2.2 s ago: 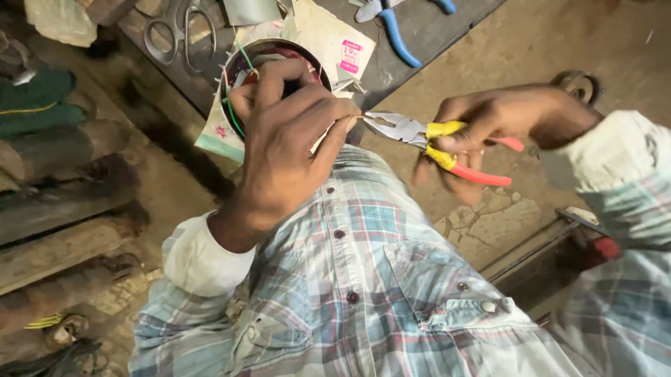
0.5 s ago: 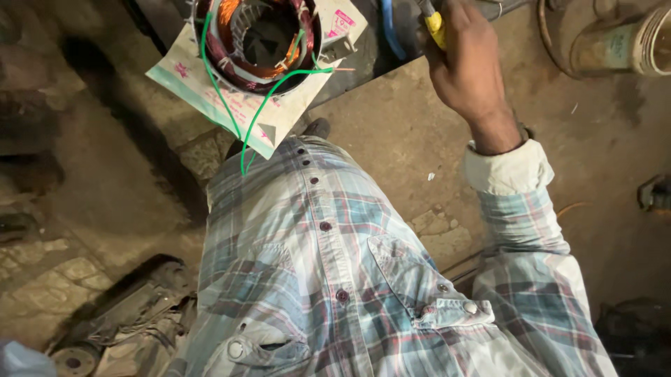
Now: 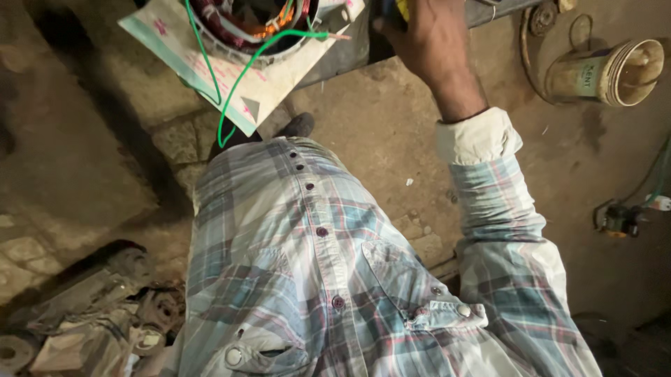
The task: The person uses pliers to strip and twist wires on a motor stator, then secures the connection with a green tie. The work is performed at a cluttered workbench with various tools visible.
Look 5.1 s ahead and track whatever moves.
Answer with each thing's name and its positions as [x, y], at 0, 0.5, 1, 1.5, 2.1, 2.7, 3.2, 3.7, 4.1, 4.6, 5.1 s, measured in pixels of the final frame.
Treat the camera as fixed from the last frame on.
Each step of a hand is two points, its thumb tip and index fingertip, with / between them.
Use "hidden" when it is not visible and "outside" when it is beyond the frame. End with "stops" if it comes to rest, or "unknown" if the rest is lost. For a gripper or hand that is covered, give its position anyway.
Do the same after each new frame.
red and yellow handled pliers: [434, 8] outside [483, 113] [390, 157] [423, 111] [425, 49] [421, 40] [438, 58] [441, 72] [449, 46] [487, 63]
blue handled long-nose pliers: [379, 23] outside [451, 92] [355, 161] [332, 116] [330, 113] [332, 123] [336, 123] [334, 119] [333, 114] [373, 89]
green insulated wire: [242, 71] [242, 71] [242, 71] [242, 71] [242, 71] [242, 71] [277, 69] [280, 83] [283, 88] [282, 86] [274, 96]
left hand: outside/[4, 204] outside [255, 173]/[240, 148] [362, 186]/[358, 153] [344, 139]/[339, 115] [347, 121]/[336, 125] [350, 130]/[336, 132] [347, 136]/[330, 131] [344, 134]/[326, 128] [348, 136]/[332, 128] [386, 124]/[370, 92]

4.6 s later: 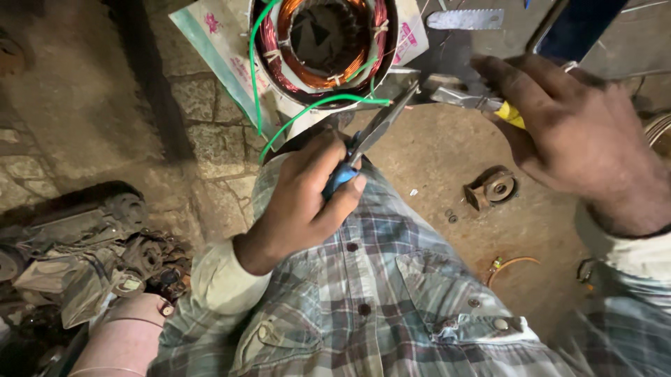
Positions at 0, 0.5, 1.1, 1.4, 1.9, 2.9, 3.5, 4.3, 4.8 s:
red and yellow handled pliers: [495, 107] [530, 137] [508, 126] [489, 101] [493, 111] [501, 121] [500, 124] [526, 109] [506, 145]
blue handled long-nose pliers: [351, 159] [401, 129] [485, 27] stops
green insulated wire: [306, 109] [296, 105] [356, 87] [348, 97] [352, 105] [342, 121] [353, 120] [370, 117] [372, 129]
left hand: [362, 180]/[347, 167] [405, 165]/[397, 127] [373, 105]/[395, 90] [378, 100]/[394, 95] [393, 98]/[399, 95] [402, 131]/[403, 117] [413, 122]/[410, 109] [426, 132]/[436, 103] [414, 131]/[439, 107]
right hand: [508, 119]/[492, 70] [507, 145]/[509, 121] [533, 113]/[529, 75] [550, 84]/[523, 34] [549, 112]/[509, 59] [546, 100]/[520, 53] [535, 111]/[512, 61] [562, 101]/[534, 57] [524, 158]/[497, 103]

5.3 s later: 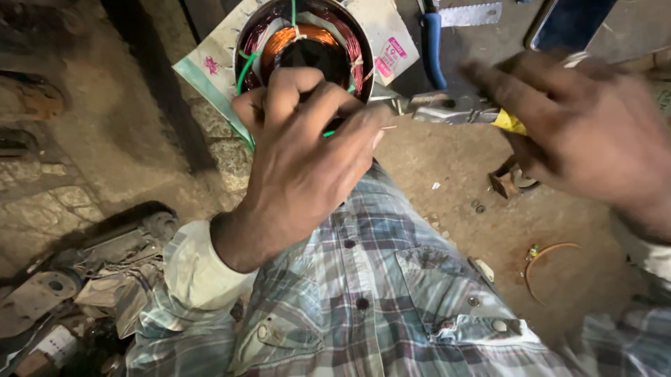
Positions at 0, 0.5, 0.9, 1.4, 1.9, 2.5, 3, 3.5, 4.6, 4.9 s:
red and yellow handled pliers: [493, 115] [464, 125] [465, 138] [491, 126] [477, 130] [462, 158] [477, 132] [459, 136] [449, 132] [465, 135]
green insulated wire: [329, 134] hidden hidden hidden hidden hidden [316, 147] [321, 146] hidden hidden
left hand: [376, 138]/[380, 110] [376, 139]/[370, 125] [367, 142]/[371, 124] [373, 138]/[378, 122] [369, 146]/[370, 128] [376, 149]/[377, 129] [356, 151]/[362, 131] [363, 143]/[357, 130] stops
right hand: [500, 135]/[461, 94] [523, 92]/[466, 66] [496, 163]/[459, 141] [482, 154]/[463, 126] [508, 99]/[489, 65] [478, 169]/[464, 190] [527, 117]/[485, 78] [495, 119]/[455, 81] [494, 102]/[461, 77] [486, 154]/[476, 133]

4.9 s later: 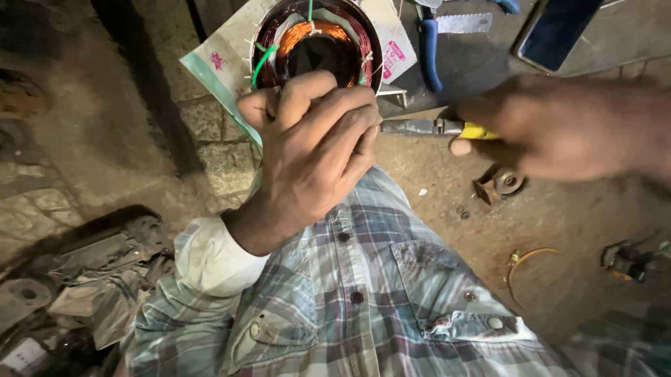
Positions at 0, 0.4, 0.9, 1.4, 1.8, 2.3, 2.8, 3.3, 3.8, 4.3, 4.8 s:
red and yellow handled pliers: [461, 129] [501, 121] [456, 123] [498, 132] [475, 114] [469, 129] [484, 64] outside stops
green insulated wire: hidden hidden hidden [336, 141] [344, 138] [356, 134] [369, 129] [315, 151] [356, 161] [370, 130] [358, 153]
left hand: [366, 131]/[364, 115] [373, 131]/[371, 115] [366, 135]/[361, 120] [375, 137]/[372, 116] [377, 134]/[372, 118] [374, 130]/[370, 108] [361, 135]/[368, 110] [297, 172]/[285, 147] [360, 208]/[352, 187] [203, 136]/[217, 105] [382, 119]/[416, 129]
right hand: [481, 148]/[471, 128] [487, 151]/[479, 143] [496, 100]/[471, 72] [495, 153]/[466, 146] [507, 77]/[488, 44] [477, 152]/[478, 144] [485, 101]/[476, 66] [464, 49]/[480, 15] [350, 154]/[353, 136] [353, 156]/[358, 140] [341, 172]/[360, 159]

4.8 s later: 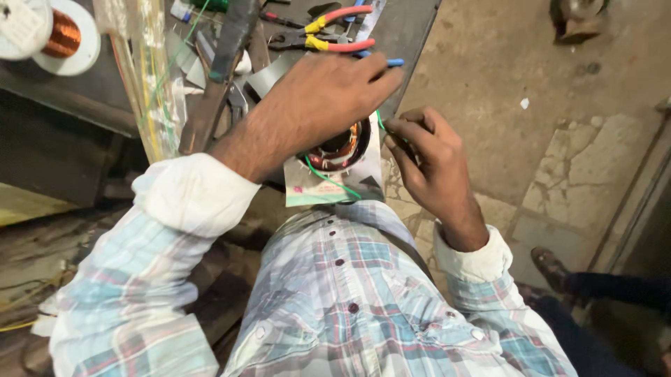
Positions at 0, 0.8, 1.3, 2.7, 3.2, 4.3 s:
green insulated wire: [381, 123] [359, 129] [451, 155] [423, 196] [414, 200] [432, 189]
left hand: [368, 95]/[386, 76] [342, 117]/[356, 107] [346, 119]/[357, 114] [320, 160]/[338, 132] [308, 144]/[351, 122] [312, 146]/[351, 122]
right hand: [389, 141]/[386, 123] [363, 141]/[367, 122] [360, 153]/[364, 132] [352, 191]/[371, 186] [337, 203]/[351, 200] [363, 189]/[364, 176]

